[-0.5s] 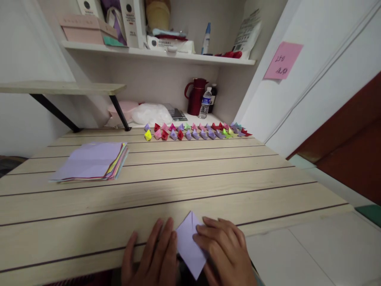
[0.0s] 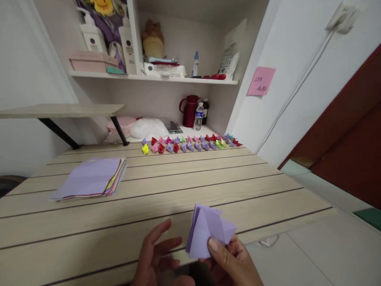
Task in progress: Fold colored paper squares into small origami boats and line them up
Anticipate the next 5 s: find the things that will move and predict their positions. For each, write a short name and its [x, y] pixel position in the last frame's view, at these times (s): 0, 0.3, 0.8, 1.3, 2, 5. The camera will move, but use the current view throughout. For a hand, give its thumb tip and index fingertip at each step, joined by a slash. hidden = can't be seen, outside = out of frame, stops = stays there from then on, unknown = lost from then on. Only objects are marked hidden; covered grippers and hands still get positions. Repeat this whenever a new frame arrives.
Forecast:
folded lavender origami paper: [207, 230] [203, 240] [197, 255] [192, 248] [191, 234] [197, 254]

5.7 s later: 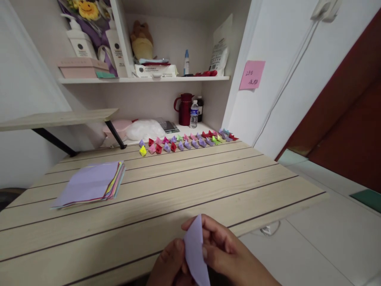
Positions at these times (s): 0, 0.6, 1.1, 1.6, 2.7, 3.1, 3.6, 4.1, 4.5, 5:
folded lavender origami paper: [196, 250] [172, 189] [176, 171] [178, 167] [173, 179] [176, 195] [186, 225] [186, 224] [186, 231] [187, 236]
right hand: [196, 248]/[184, 233] [170, 191]/[174, 183] [172, 171]/[178, 170] [178, 166]/[183, 165] [180, 179]/[176, 176] [183, 190]/[179, 188] [196, 225]/[187, 219] [202, 231]/[190, 212] [196, 263]/[187, 223] [187, 264]/[181, 221]

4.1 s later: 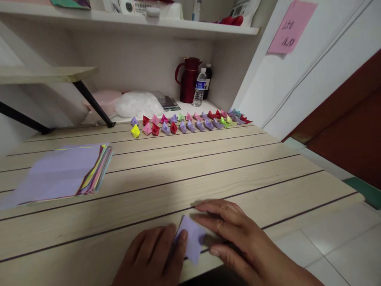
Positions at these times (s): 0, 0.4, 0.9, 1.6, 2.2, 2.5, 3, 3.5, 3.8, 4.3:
folded lavender origami paper: [190, 238] [189, 239] [190, 246] [196, 270] [193, 262] [192, 263] [192, 259] [189, 267] [194, 270] [191, 257]
right hand: [213, 249]/[196, 221] outside/[190, 230] outside/[183, 229] outside/[192, 264] [206, 263]/[195, 260] [203, 252]/[199, 253] [195, 242]/[198, 239] [195, 248]/[181, 245] [198, 245]/[183, 241] [211, 285]/[193, 260]

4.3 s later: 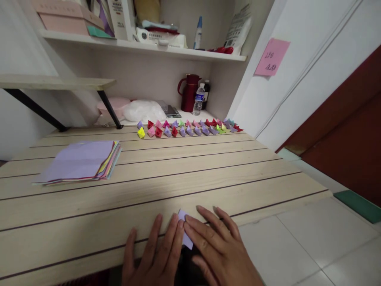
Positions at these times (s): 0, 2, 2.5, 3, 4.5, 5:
folded lavender origami paper: [186, 229] [190, 228] [191, 232] [192, 227] [192, 222] [189, 217]
left hand: [168, 255]/[184, 227] [183, 212]/[183, 221] [172, 219]/[182, 209] [180, 243]/[189, 229] [176, 239]/[191, 218] [172, 251]/[188, 220]

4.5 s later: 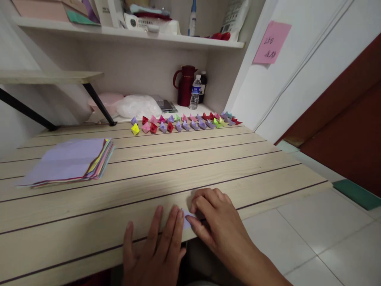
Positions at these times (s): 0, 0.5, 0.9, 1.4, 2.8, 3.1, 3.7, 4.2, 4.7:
folded lavender origami paper: [187, 220] [184, 215] [182, 220] [187, 220] [173, 166] [157, 131] [159, 139] [158, 141] [156, 143]
left hand: [171, 238]/[185, 216] [167, 250]/[182, 218] [158, 260]/[174, 227] [156, 263]/[175, 227] unknown
right hand: [191, 215]/[193, 215] [202, 242]/[184, 225] [202, 242]/[182, 225] [210, 242]/[192, 223] [177, 165]/[175, 158] [158, 129]/[160, 135] [161, 135]/[162, 140] [159, 140]/[162, 139] [157, 142]/[159, 145]

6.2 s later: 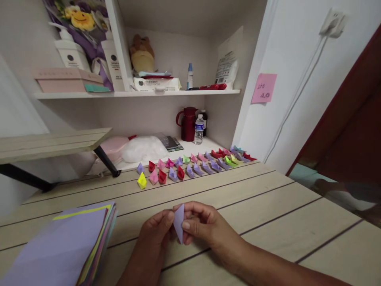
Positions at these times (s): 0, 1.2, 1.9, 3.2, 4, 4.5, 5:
folded lavender origami paper: [179, 222] [185, 221] [187, 224] [189, 220] [181, 222] [182, 221] [180, 218]
right hand: [181, 224]/[174, 214] [182, 218]/[181, 208] [181, 225]/[185, 214] [197, 223]/[193, 220] [184, 223]/[178, 225] [182, 219]/[180, 208] [185, 207]/[178, 212]

